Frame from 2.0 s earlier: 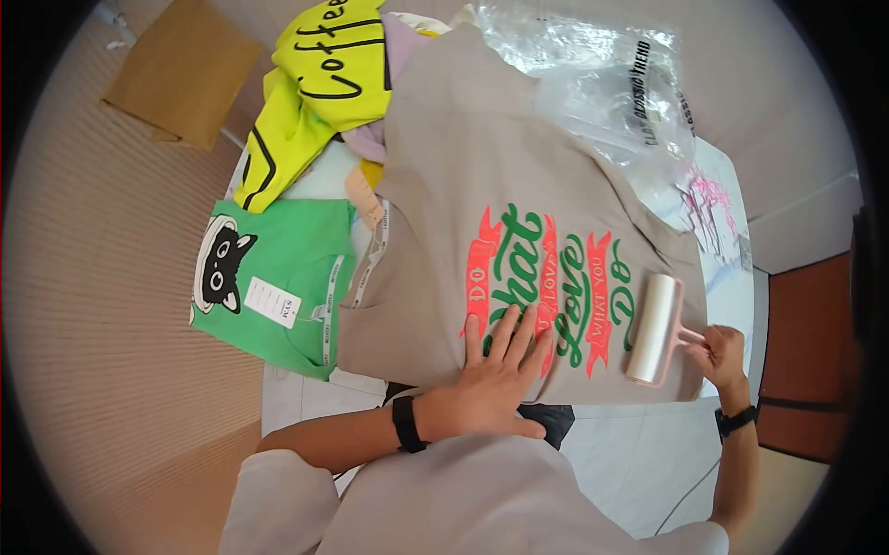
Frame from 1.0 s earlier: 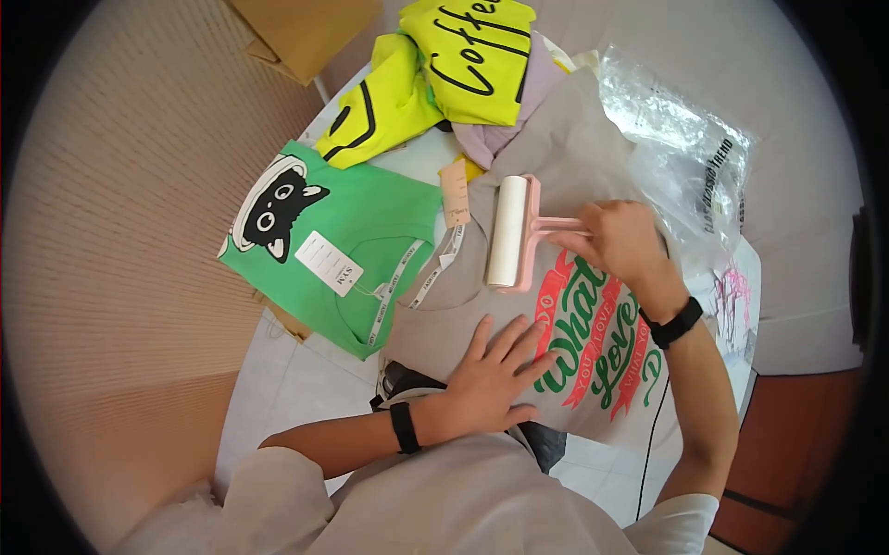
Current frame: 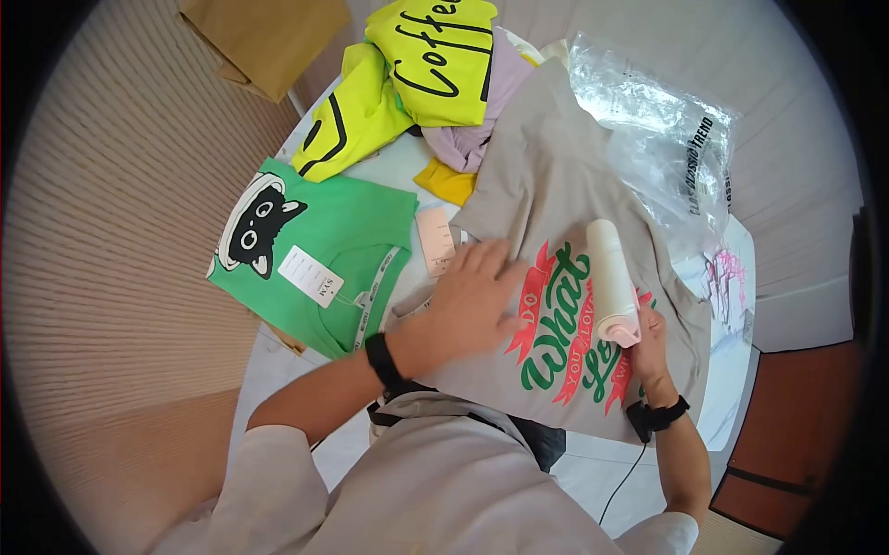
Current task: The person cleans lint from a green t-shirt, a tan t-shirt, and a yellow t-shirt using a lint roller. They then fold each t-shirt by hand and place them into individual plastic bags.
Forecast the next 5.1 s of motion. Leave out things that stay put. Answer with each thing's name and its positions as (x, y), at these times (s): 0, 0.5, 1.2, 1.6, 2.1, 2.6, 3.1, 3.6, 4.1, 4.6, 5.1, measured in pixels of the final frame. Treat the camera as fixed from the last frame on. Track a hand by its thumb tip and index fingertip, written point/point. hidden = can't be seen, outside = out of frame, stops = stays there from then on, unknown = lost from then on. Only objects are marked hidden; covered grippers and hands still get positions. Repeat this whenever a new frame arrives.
pink lint roller: (615, 284) (647, 334) (495, 244) (488, 262) (554, 209) (599, 286) (532, 272) (512, 233) (555, 296) (552, 319) (592, 314)
tan printed t-shirt: (563, 271) (571, 295) (558, 300) (555, 296) (553, 302) (560, 311) (554, 339) (554, 328) (545, 353) (567, 355) (552, 344)
left hand: (518, 320)/(527, 261) (510, 354)/(516, 284) (490, 374)/(490, 326) (490, 374)/(493, 328) (491, 361)/(497, 309) (496, 382)/(510, 322) (476, 421)/(487, 361) (476, 418)/(479, 363) (483, 293)/(473, 281) (483, 161)/(473, 157) (503, 339)/(526, 262)
right hand: (633, 304)/(620, 318) (657, 358)/(642, 365) (557, 236)/(550, 220) (541, 234)/(530, 224) (616, 200)/(599, 185) (652, 292)/(639, 276) (591, 235)/(568, 231) (574, 203)/(555, 203) (621, 298)/(607, 289) (611, 331)/(599, 319) (635, 335)/(641, 324)

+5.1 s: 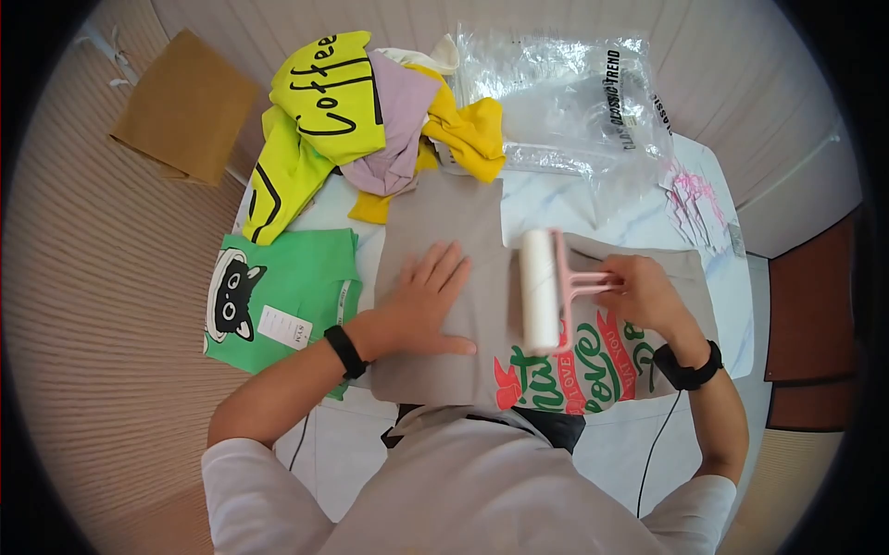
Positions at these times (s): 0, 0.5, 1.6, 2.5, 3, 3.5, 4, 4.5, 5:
pink lint roller: (549, 290) (528, 275) (704, 226) (616, 209) (522, 282) (646, 273) (493, 313) (558, 318) (472, 325)
tan printed t-shirt: (517, 333) hidden (544, 322) (529, 306) (526, 334) (526, 311) (533, 326) (526, 323) (519, 319)
right hand: (602, 298)/(607, 284) (576, 289)/(590, 280) (697, 255)/(701, 262) (649, 228)/(663, 227) (569, 294)/(587, 276) (676, 281)/(698, 270) (547, 326)/(553, 298) (606, 326)/(596, 296) (531, 336)/(521, 301)

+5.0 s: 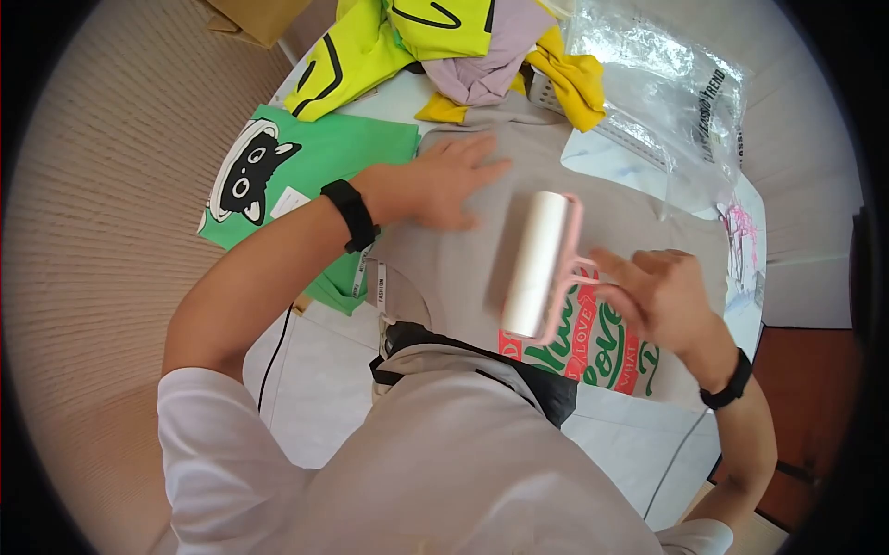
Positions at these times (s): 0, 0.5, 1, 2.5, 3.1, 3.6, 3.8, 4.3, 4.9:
pink lint roller: (545, 266) (561, 280) (582, 237) (616, 282) (700, 334) (648, 311) (647, 315) (708, 354) (706, 290)
tan printed t-shirt: (569, 277) (532, 265) (555, 272) (573, 277) (586, 271) (597, 279) (594, 277) (603, 282) (595, 266)
left hand: (462, 240)/(503, 158) (435, 265)/(501, 162) (441, 197)/(520, 125) (515, 311)/(563, 207) (508, 308)/(567, 211) (505, 307)/(570, 209) (506, 304)/(569, 207) (508, 307)/(571, 207) (562, 368)/(634, 296)
right hand: (602, 298)/(604, 258) (611, 306)/(612, 273) (626, 263)/(629, 237) (656, 306)/(658, 280) (723, 356)/(730, 335) (684, 338)/(691, 310) (681, 340)/(687, 314) (728, 375)/(737, 358) (735, 316)/(743, 298)

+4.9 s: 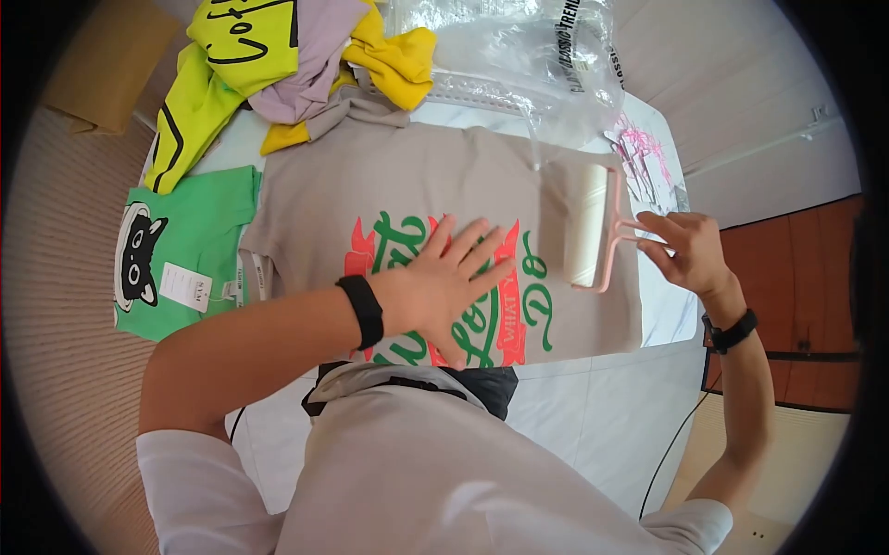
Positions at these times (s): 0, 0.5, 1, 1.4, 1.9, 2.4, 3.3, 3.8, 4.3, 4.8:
pink lint roller: (596, 228) (560, 238) (630, 252) (454, 182) (528, 193) (399, 155) (467, 197) (611, 225) (612, 216) (635, 229)
tan printed t-shirt: (451, 243) (456, 251) (441, 250) (424, 239) (423, 239) (428, 243) (444, 244) (452, 244) hidden hidden
left hand: (450, 357)/(508, 260) (418, 302)/(422, 186) (409, 308)/(415, 188) (417, 316)/(390, 193) (411, 300)/(385, 196) (363, 253)/(342, 147) unknown
right hand: (642, 245)/(646, 222) (612, 251)/(610, 230) (667, 261)/(671, 247) (515, 183)/(512, 160) (578, 199)/(576, 179) (459, 153)/(464, 138) (523, 203)/(526, 186) (649, 233)/(654, 226) (652, 227)/(660, 220) (671, 239)/(678, 239)

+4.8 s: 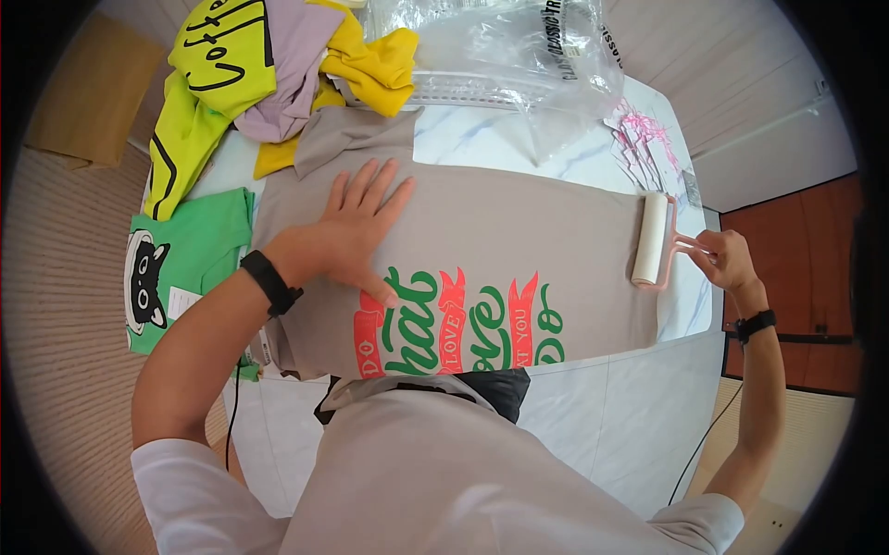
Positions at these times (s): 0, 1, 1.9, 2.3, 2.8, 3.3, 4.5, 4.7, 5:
pink lint roller: (656, 240) (677, 266) (644, 231) (594, 229) (632, 244) (608, 295) (421, 375) (411, 380) (425, 368)
tan printed t-shirt: hidden (456, 266) (454, 264) (454, 265) (454, 265) (463, 276) (464, 284) (461, 274) (460, 277)
right hand: (693, 252)/(701, 252) (712, 282)/(727, 288) (688, 244)/(709, 251) (641, 237)/(657, 236) (675, 264)/(691, 271) (645, 321)/(662, 317) (466, 397)/(481, 376) (451, 388)/(465, 376) (476, 355)/(478, 376)

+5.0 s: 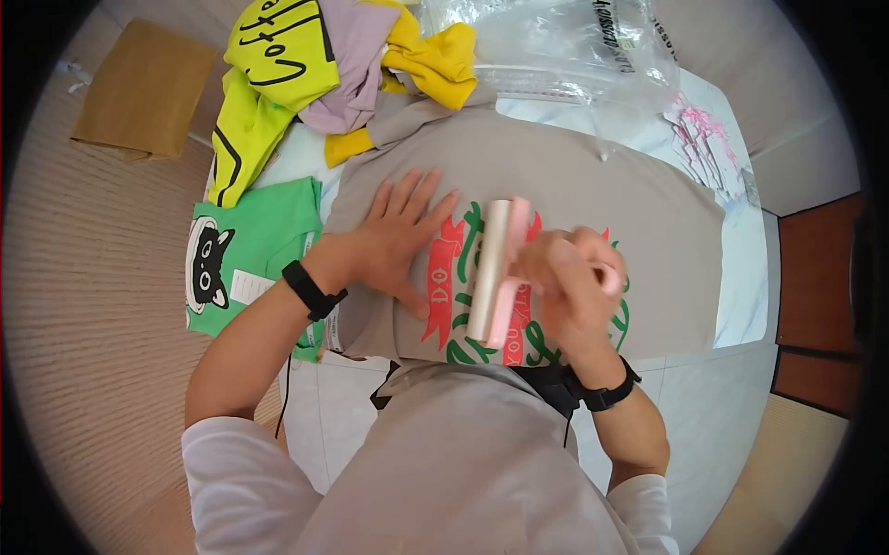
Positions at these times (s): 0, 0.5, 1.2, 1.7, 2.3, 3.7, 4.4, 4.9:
pink lint roller: (503, 272) (675, 303) (648, 398) (629, 393) (701, 439) (678, 113) (733, 239) (742, 201)
tan printed t-shirt: (528, 239) (528, 244) (528, 252) (519, 246) (493, 282) (449, 115) (461, 122) (476, 132)
right hand: (555, 246)/(561, 279) (750, 294)/(740, 322) (690, 367)/(704, 346) (659, 353)/(657, 359) (783, 384)/(777, 366) (664, 84)/(658, 89) (703, 176)/(709, 182) (713, 127)/(711, 126)

